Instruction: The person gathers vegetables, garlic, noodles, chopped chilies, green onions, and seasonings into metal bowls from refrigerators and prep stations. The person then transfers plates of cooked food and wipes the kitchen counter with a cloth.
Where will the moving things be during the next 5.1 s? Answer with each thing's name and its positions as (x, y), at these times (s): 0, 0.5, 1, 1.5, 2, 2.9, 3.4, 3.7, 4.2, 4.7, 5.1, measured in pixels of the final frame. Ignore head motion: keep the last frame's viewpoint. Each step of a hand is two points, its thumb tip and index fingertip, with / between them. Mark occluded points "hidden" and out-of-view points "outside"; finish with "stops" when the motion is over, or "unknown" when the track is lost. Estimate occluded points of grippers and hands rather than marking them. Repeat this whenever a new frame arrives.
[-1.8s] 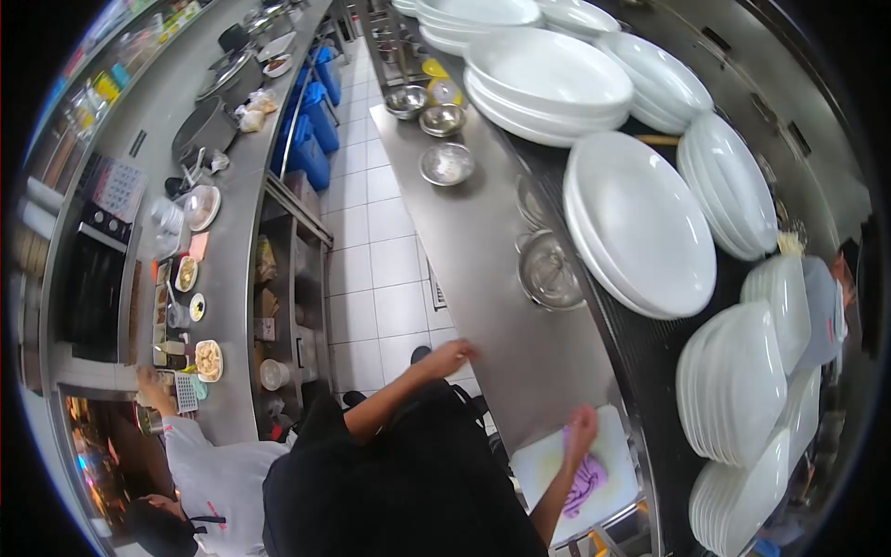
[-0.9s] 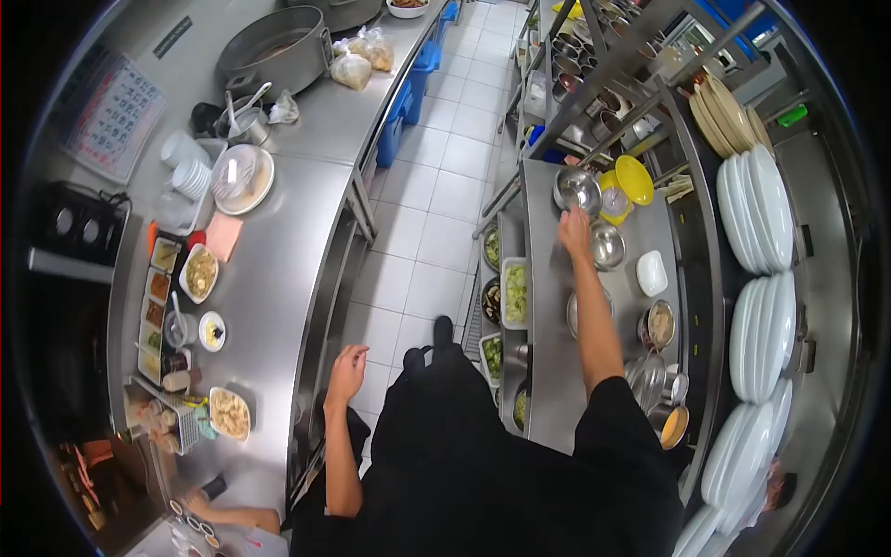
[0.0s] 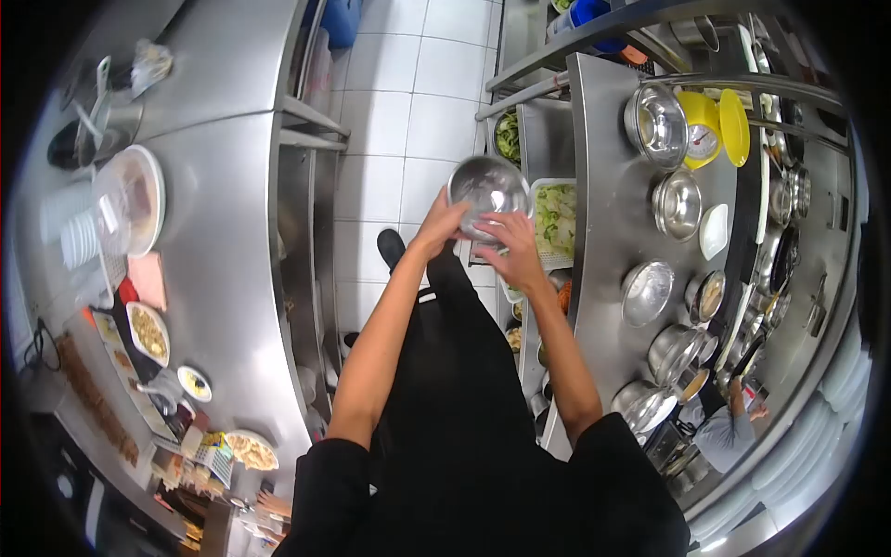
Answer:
steel mixing bowl: (487, 195) (483, 223) (526, 213) (529, 212) (523, 211) (532, 230) (531, 225) (522, 227) (526, 231) (522, 224) (478, 213)
chopped cabbage portion: hidden hidden hidden (519, 216) (511, 215) (522, 231) (521, 225) (512, 226) (522, 233) (519, 228) (465, 220)
handful of shredded carrot: hidden hidden hidden hidden hidden hidden hidden (527, 242) (520, 232) (516, 225) (469, 214)
left hand: (471, 200)/(460, 185) (462, 236)/(457, 219) (505, 234)/(498, 201) (508, 231)/(504, 208) (502, 232)/(493, 199) (503, 245)/(500, 227) (502, 238)/(499, 220) (495, 242)/(492, 220) (504, 247)/(503, 231) (501, 243)/(500, 222) (442, 233)/(444, 200)
right hand: (497, 237)/(497, 222) (543, 220)/(567, 219) (555, 259)/(559, 257) (550, 238)/(562, 232) (558, 244)/(566, 240) (567, 301)/(570, 303) (564, 310)/(567, 308) (532, 255)/(540, 245) (562, 281)/(562, 275) (574, 301)/(574, 296) (501, 218)/(500, 202)

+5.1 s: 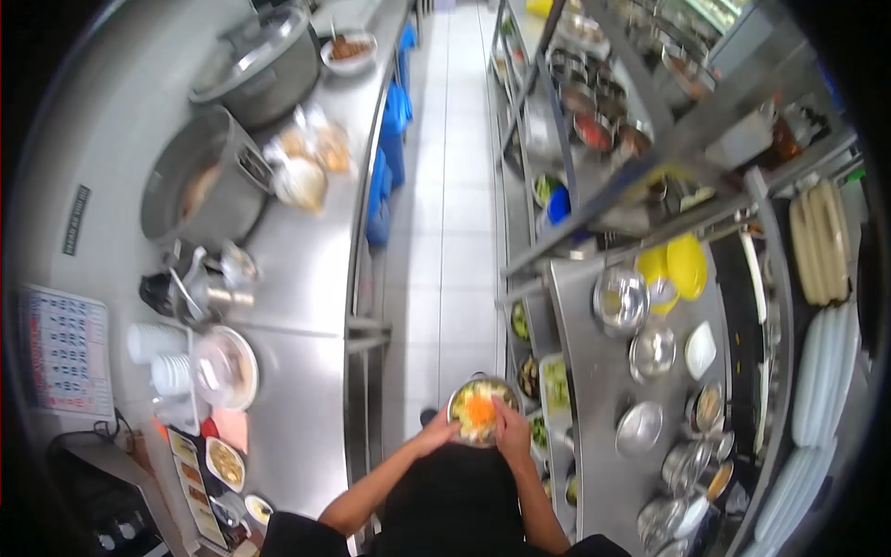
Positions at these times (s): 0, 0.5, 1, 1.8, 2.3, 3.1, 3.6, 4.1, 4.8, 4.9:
steel mixing bowl: (482, 411) (433, 215) (420, 46) outside outside hidden hidden hidden hidden hidden
chopped cabbage portion: (476, 414) (430, 217) (419, 47) outside outside hidden hidden hidden hidden hidden
handful of shredded carrot: (479, 409) (430, 213) (418, 44) outside outside hidden hidden hidden hidden hidden
left hand: (461, 423)/(462, 400) (408, 242)/(413, 234) (398, 62)/(403, 69) outside outside outside outside outside outside outside
right hand: (498, 411)/(497, 401) (468, 167)/(468, 152) (438, 35)/(431, 44) outside outside outside outside outside outside outside

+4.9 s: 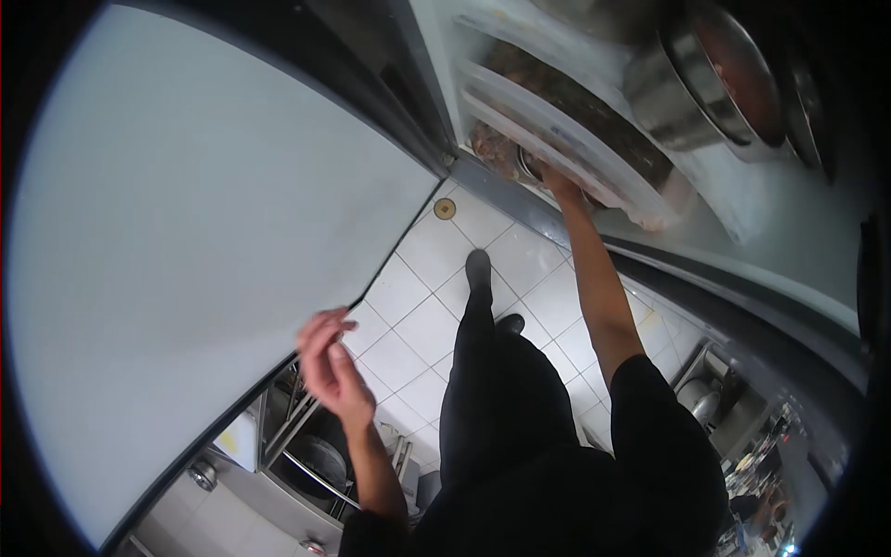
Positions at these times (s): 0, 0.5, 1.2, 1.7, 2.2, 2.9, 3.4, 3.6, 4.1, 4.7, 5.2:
steel bowl of white pieces: (535, 167) (535, 167) (545, 171) (527, 167) (478, 169) (479, 186) (477, 181) (477, 178) (537, 166) (593, 272) (631, 374)
small handful of pale food pieces: hidden hidden hidden hidden hidden hidden hidden hidden (557, 324) (581, 383) (608, 548)
left hand: (335, 352)/(331, 330) (521, 181)/(512, 175) (534, 163)/(536, 156) (503, 172)/(509, 167) (466, 191)/(468, 184) (469, 210)/(472, 201) (468, 208)/(469, 197) (470, 207)/(471, 196) (525, 175)/(523, 175) (513, 165)/(521, 164) (384, 374)/(387, 365)
right hand: (538, 152)/(545, 139) (552, 248)/(547, 254) (569, 283)/(565, 276) (558, 185)/(560, 172) (531, 145)/(536, 132) (534, 145)/(544, 131) (529, 147)/(536, 131) (534, 151)/(544, 137) (551, 319)/(551, 320) (579, 380)/(576, 378) (611, 547)/(609, 544)

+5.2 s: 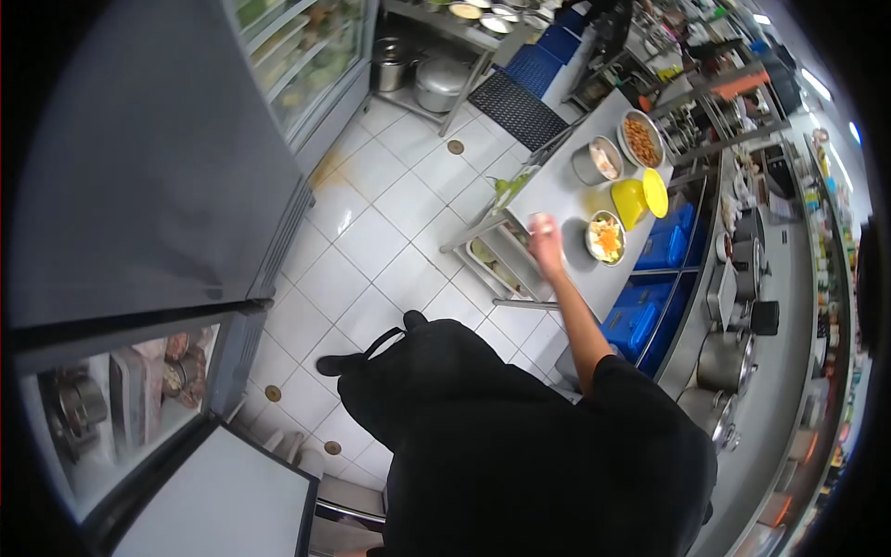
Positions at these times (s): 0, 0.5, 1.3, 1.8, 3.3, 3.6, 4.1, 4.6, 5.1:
gray refrigerator door: (223, 501) (223, 501) (125, 487) hidden hidden hidden hidden hidden hidden
small handful of pale food pieces: (540, 224) (614, 208) hidden hidden hidden hidden hidden hidden hidden
small steel bowl: hidden hidden outside outside outside outside (586, 414) (492, 216) (271, 246)
left hand: (295, 494)/(304, 485) outside outside/(435, 553) (534, 549)/(533, 542) unknown
right hand: (536, 220)/(534, 222) (608, 204)/(609, 199) (205, 457)/(173, 438) (230, 515)/(213, 509) outside (583, 538)/(589, 533) (559, 391)/(560, 382) (498, 253)/(484, 247) (228, 27)/(207, 17)

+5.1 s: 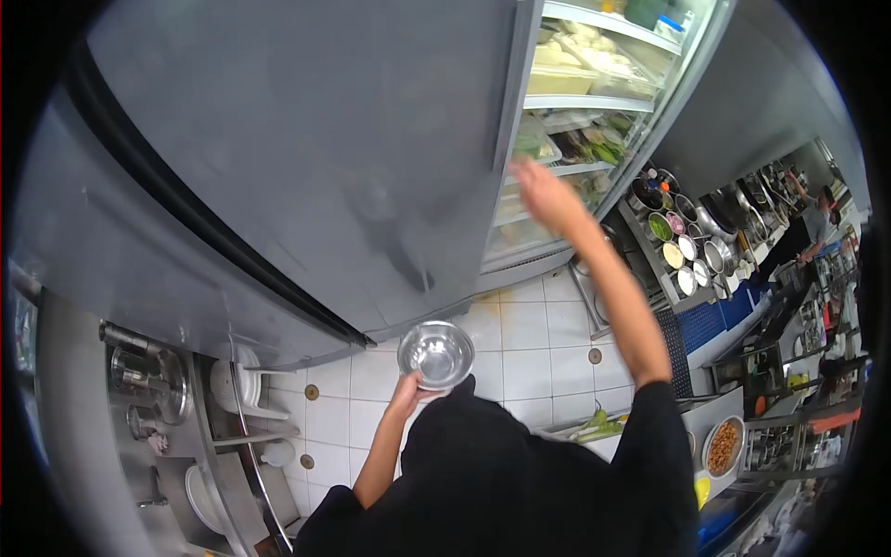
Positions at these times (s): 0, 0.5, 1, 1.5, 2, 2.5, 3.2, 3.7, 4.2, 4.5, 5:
small steel bowl: (436, 354) (443, 309) (508, 285) (536, 259) (544, 238) (538, 226) (530, 211) (512, 214) (515, 213) (528, 205) (542, 199)
glass refrigerator door: (585, 125) (585, 124) (693, 217) (697, 248) (692, 183) stops
white plastic noodle basket: (524, 196) (524, 196) (524, 196) (524, 196) (522, 194) (536, 207) (550, 196) stops
portion of thick yellow noodles: hidden hidden hidden hidden hidden hidden hidden (555, 207) (539, 210) (551, 198) (544, 184)
left hand: (423, 378)/(434, 372) (434, 334)/(432, 324) (487, 294)/(490, 305) (513, 269)/(518, 280) (532, 261)/(536, 265) (525, 243)/(530, 249) (519, 226)/(522, 232) (511, 227)/(516, 233) (513, 226)/(512, 232) (528, 213)/(509, 208) (541, 208)/(530, 203)
right hand: (522, 201)/(514, 176) (520, 137)/(525, 130) (673, 297)/(668, 289) (677, 355)/(667, 352) (531, 189)/(525, 197) (550, 216)/(543, 226) (540, 210)/(534, 185) (562, 207)/(552, 193) (544, 216)/(535, 197) (557, 200)/(547, 188) (549, 182)/(537, 167)

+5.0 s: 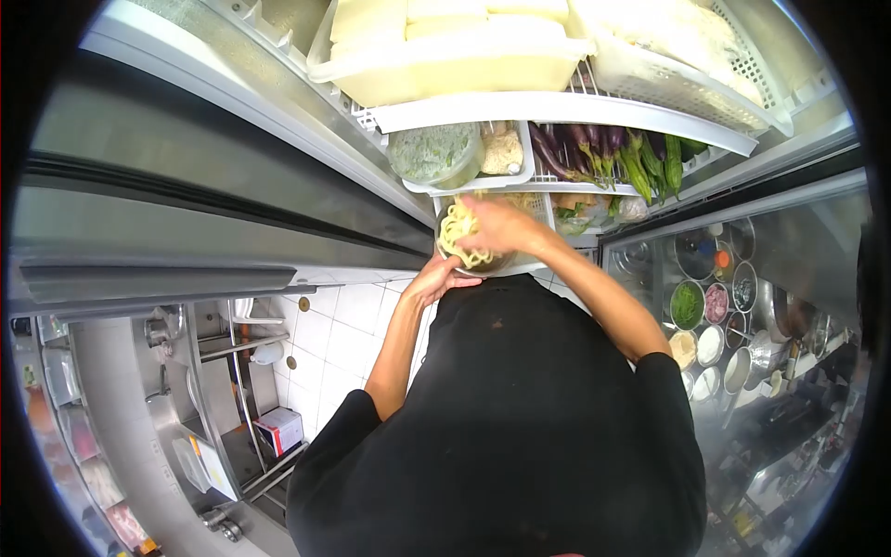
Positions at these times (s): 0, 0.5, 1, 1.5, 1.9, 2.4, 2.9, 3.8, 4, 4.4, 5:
small steel bowl: (471, 244) (463, 239) (453, 246) (459, 241) (448, 247) (448, 261) (454, 243) (439, 247) (447, 244) (456, 240) (423, 260)
portion of thick yellow noodles: (464, 234) (465, 237) (455, 243) (460, 240) (450, 242) (450, 260) (453, 240) (439, 244) (447, 241) (457, 237) (424, 256)
left hand: (461, 259)/(461, 237) (445, 268)/(442, 240) (433, 269)/(434, 245) (444, 269)/(442, 242) (430, 274)/(426, 249) (418, 270)/(430, 256) (435, 271)/(438, 253) (421, 280)/(414, 255) (432, 272)/(423, 249) (441, 273)/(432, 248) (409, 295)/(397, 268)
right hand: (470, 235)/(469, 196) (505, 234)/(516, 197) (516, 213)/(518, 208) (466, 227)/(464, 209) (505, 209)/(503, 223) (472, 210)/(472, 220) (510, 227)/(500, 214) (524, 221)/(527, 225) (514, 214)/(517, 214) (489, 208)/(492, 207) (475, 226)/(486, 232)

